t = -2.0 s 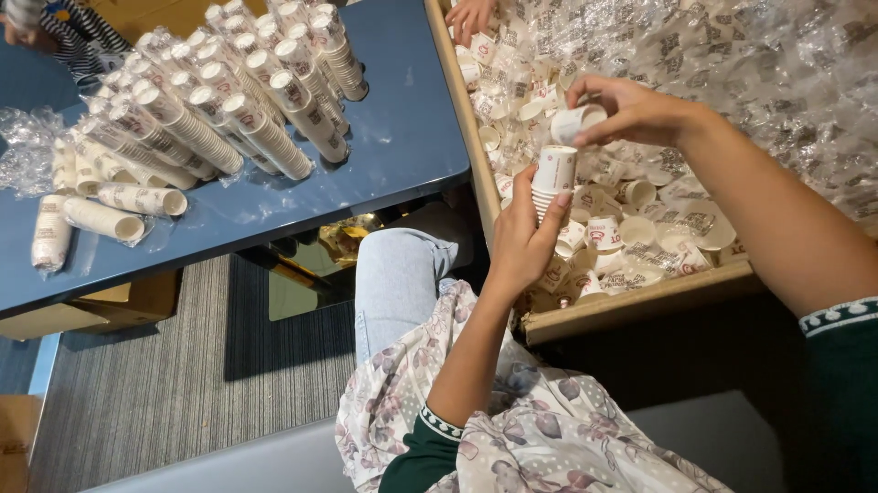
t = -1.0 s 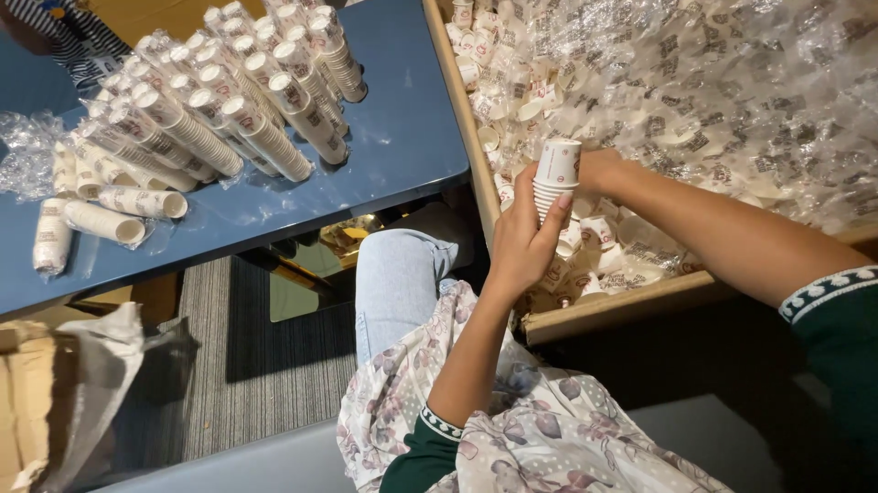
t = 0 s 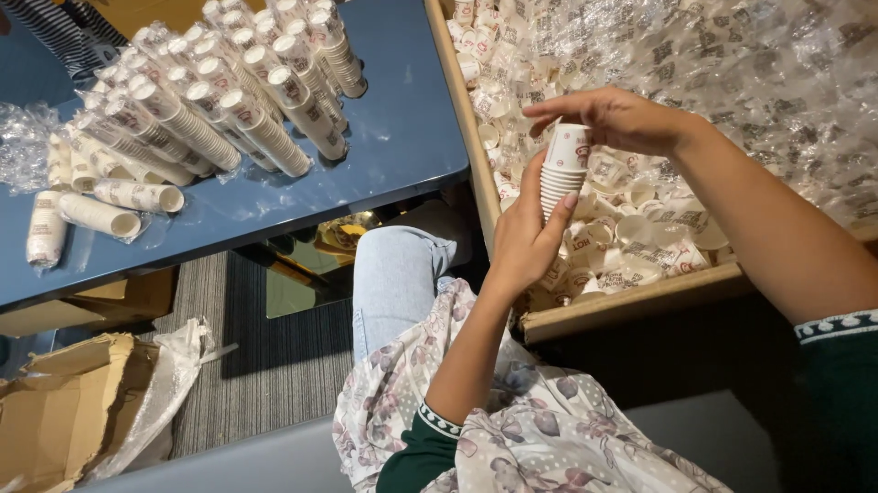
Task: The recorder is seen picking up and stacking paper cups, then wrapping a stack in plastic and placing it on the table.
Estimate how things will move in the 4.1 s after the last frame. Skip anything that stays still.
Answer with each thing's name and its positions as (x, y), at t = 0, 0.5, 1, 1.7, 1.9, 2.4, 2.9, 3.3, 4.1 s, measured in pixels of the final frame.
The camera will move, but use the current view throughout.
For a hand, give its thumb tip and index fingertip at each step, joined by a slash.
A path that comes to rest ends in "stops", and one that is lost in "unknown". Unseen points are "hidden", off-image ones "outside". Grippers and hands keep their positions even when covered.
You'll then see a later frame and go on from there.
stack of paper cups: (562, 175) (563, 173) (565, 176) (552, 172) (553, 181) (543, 169) (572, 182) (564, 185) (563, 177)
white paper cup: hidden hidden hidden (555, 137) (550, 151) (543, 142) (580, 159) (569, 161) hidden
white paper cup: hidden hidden hidden hidden hidden hidden (562, 125) (564, 115) (569, 151)
white paper cup: hidden hidden hidden hidden hidden hidden (593, 93) (601, 92) (625, 114)
left hand: (572, 193)/(547, 147) (570, 192)/(545, 150) (573, 195)/(548, 154) (563, 189)/(523, 148) (577, 192)/(528, 143) (556, 181)/(518, 139) (580, 200)/(557, 152) (574, 194)/(549, 153) (574, 195)/(537, 135)
right hand: (568, 124)/(532, 127) (547, 209)/(540, 208) (547, 165)/(557, 160) (608, 108)/(586, 105) (594, 109)/(565, 109) (545, 237)/(537, 228) (579, 124)/(597, 110) (584, 127)/(595, 104) (608, 149)/(625, 139)

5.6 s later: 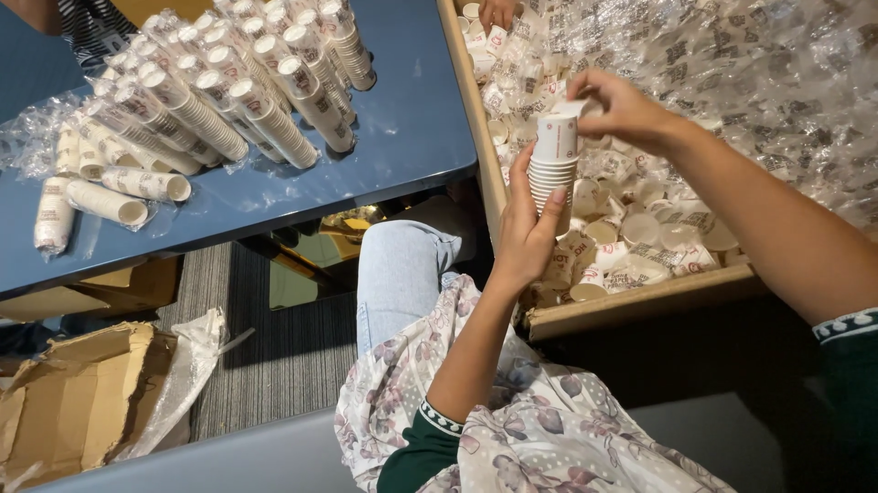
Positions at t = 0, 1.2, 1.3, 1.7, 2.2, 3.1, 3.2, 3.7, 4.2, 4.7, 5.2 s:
stack of paper cups: (553, 168) (565, 166) (568, 166) (574, 175) (570, 168) (574, 174) (577, 175) (564, 165) (561, 167) (564, 167) (580, 165)
white paper cup: (573, 112) (573, 134) (575, 136) hidden hidden hidden hidden hidden hidden hidden hidden
white paper cup: hidden hidden (582, 92) (580, 144) (578, 135) hidden hidden hidden hidden hidden hidden
white paper cup: hidden hidden hidden hidden hidden (595, 120) (587, 140) (571, 127) (569, 130) (573, 127) hidden
white paper cup: hidden hidden hidden hidden hidden hidden hidden hidden hidden (620, 112) (588, 120)
left hand: (558, 186)/(531, 141) (573, 191)/(544, 139) (574, 190)/(546, 138) (579, 200)/(542, 150) (574, 192)/(547, 141) (578, 201)/(551, 145) (582, 204)/(553, 143) (566, 191)/(539, 137) (561, 195)/(536, 140) (567, 193)/(541, 136) (580, 200)/(552, 136)
right hand: (568, 131)/(567, 105) (553, 151)/(554, 136) (585, 102)/(574, 82) (599, 153)/(554, 152) (564, 159)/(562, 148) (599, 122)/(572, 114) (583, 149)/(563, 146) (549, 146)/(553, 143) (559, 150)/(556, 120) (616, 133)/(586, 120) (592, 127)/(545, 119)

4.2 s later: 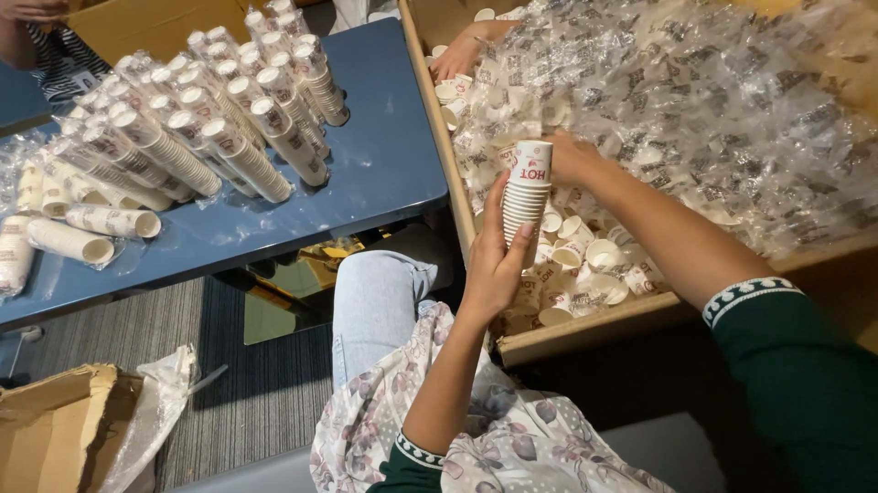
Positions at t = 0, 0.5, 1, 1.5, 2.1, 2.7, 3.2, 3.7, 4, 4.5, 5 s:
stack of paper cups: (527, 196) (530, 196) (545, 193) (520, 184) (526, 185) (521, 176) (528, 177) stops
white paper cup: hidden (580, 144) (549, 152) (524, 136) (531, 141) hidden hidden hidden hidden hidden hidden
white paper cup: hidden hidden hidden hidden (567, 99) (524, 126) (533, 129) stops
left hand: (528, 221)/(503, 171) (533, 219)/(507, 167) (546, 226)/(517, 166) (519, 214)/(497, 162) (526, 221)/(500, 166) stops
right hand: (527, 178)/(524, 150) (577, 163)/(550, 151) (553, 159)/(511, 151) (510, 210)/(507, 200) (571, 68)/(569, 78) (540, 132)/(521, 121) (516, 219)/(513, 208) (514, 188)/(516, 180) (513, 222)/(502, 201) (512, 214)/(503, 197) (576, 64)/(560, 59)

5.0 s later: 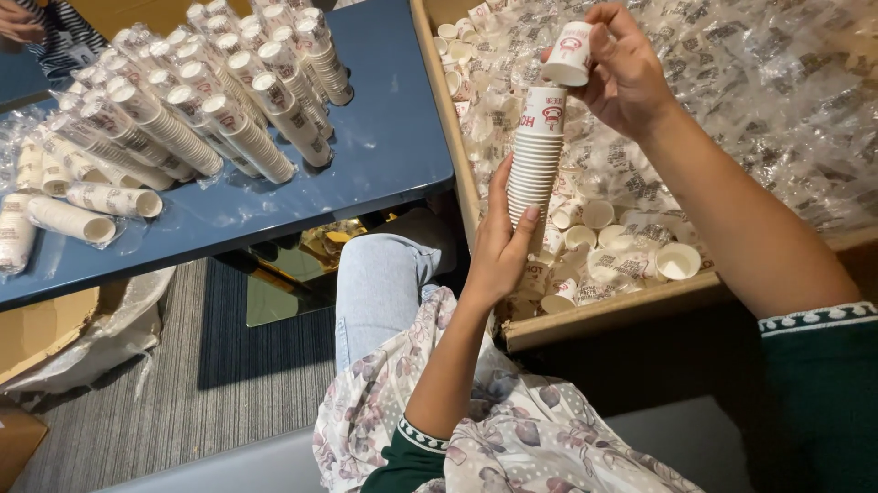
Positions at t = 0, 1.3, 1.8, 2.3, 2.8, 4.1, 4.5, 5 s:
stack of paper cups: (536, 160) (534, 159) (530, 155) (531, 154) (530, 156) (415, 111) (390, 109) (376, 125)
clear plastic sleeve: hidden hidden hidden hidden hidden (581, 88) (591, 110) (597, 117)
white paper cup: (571, 53) (542, 106) (536, 104) (538, 103) (539, 102) hidden hidden hidden
left hand: (534, 203)/(509, 153) (534, 206)/(506, 153) (532, 203)/(503, 152) (532, 203)/(505, 150) (532, 203)/(503, 150) (461, 163)/(404, 126) (418, 142)/(377, 133) (429, 132)/(363, 134)
right hand: (587, 39)/(570, 34) (590, 45)/(567, 38) (568, 223)/(563, 221) (549, 259)/(512, 240) (532, 191)/(544, 188) (590, 27)/(577, 45) (587, 124)/(594, 91) (608, 74)/(621, 74)

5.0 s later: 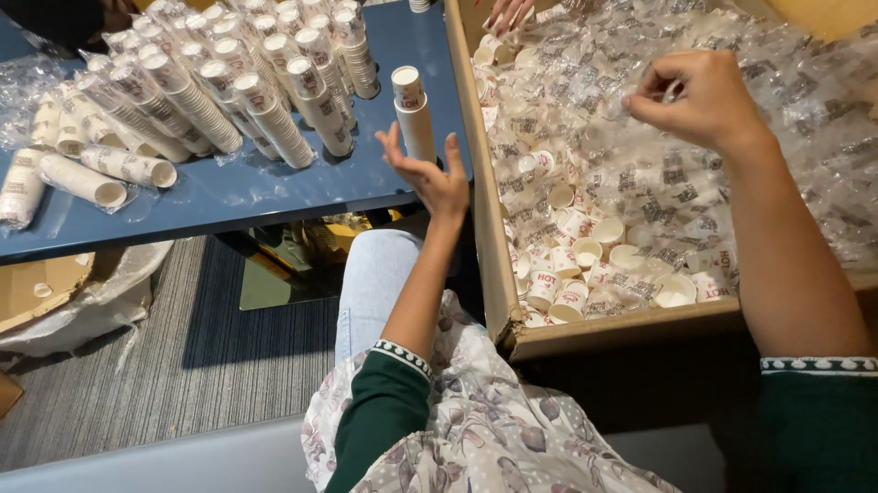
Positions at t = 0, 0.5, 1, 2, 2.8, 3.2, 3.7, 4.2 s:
stack of paper cups: (413, 118) (413, 118) (413, 118) (413, 118) (395, 138) (391, 196) (469, 253) (442, 220)
clear plastic sleeve: (617, 141) (593, 181) (540, 175) (443, 77) (405, 153) (406, 222) (500, 280) (483, 250)
left hand: (455, 136)/(391, 130) (573, 198)/(566, 181) (442, 110)/(456, 111) (396, 114)/(401, 128) (422, 172)/(420, 164) (402, 158)/(414, 159) (421, 161)/(428, 162) (443, 201)/(457, 195)
right hand: (632, 102)/(644, 104) (592, 127)/(597, 140) (493, 97)/(477, 90) (451, 101)/(449, 113) (436, 114)/(431, 131) (442, 130)/(437, 149) (448, 187)/(450, 210) (498, 140)/(488, 171)

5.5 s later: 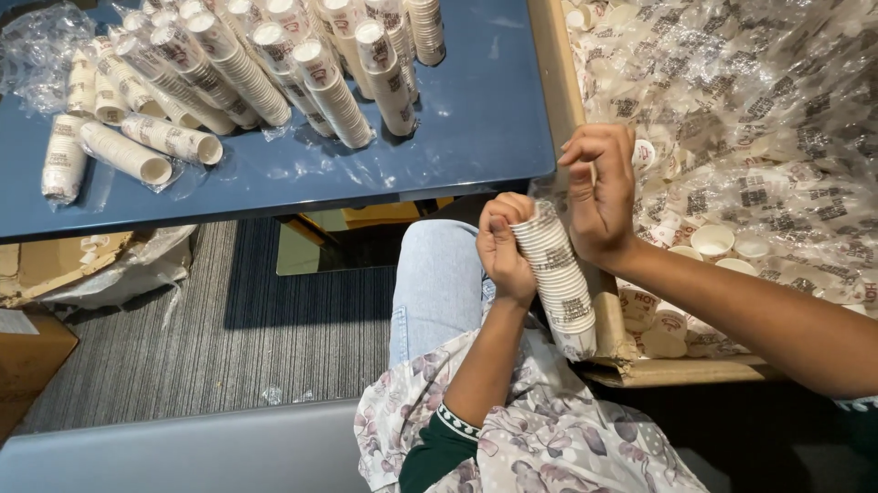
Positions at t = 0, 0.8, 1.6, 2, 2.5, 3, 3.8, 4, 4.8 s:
stack of paper cups: (557, 278) (527, 291) (518, 283) (503, 306) (463, 203) (359, 175) (335, 86) (331, 80) (331, 80)
clear plastic sleeve: (557, 277) (527, 295) (518, 286) (503, 307) (460, 204) (359, 175) (335, 86) (331, 80) (331, 80)
left hand: (495, 214)/(520, 229) (476, 209)/(498, 225) (470, 197)/(495, 183) (480, 192)/(517, 179) (453, 244)/(451, 181) (394, 173)/(334, 185) (375, 112)/(324, 105) (406, 111)/(327, 108) (682, 338)/(692, 304)
right hand: (574, 165)/(566, 160) (524, 220)/(529, 235) (520, 206)/(512, 214) (520, 221)/(524, 248) (534, 161)/(521, 189) (526, 186)/(512, 186) (530, 193)/(519, 189) (593, 115)/(585, 101) (642, 165)/(638, 140)

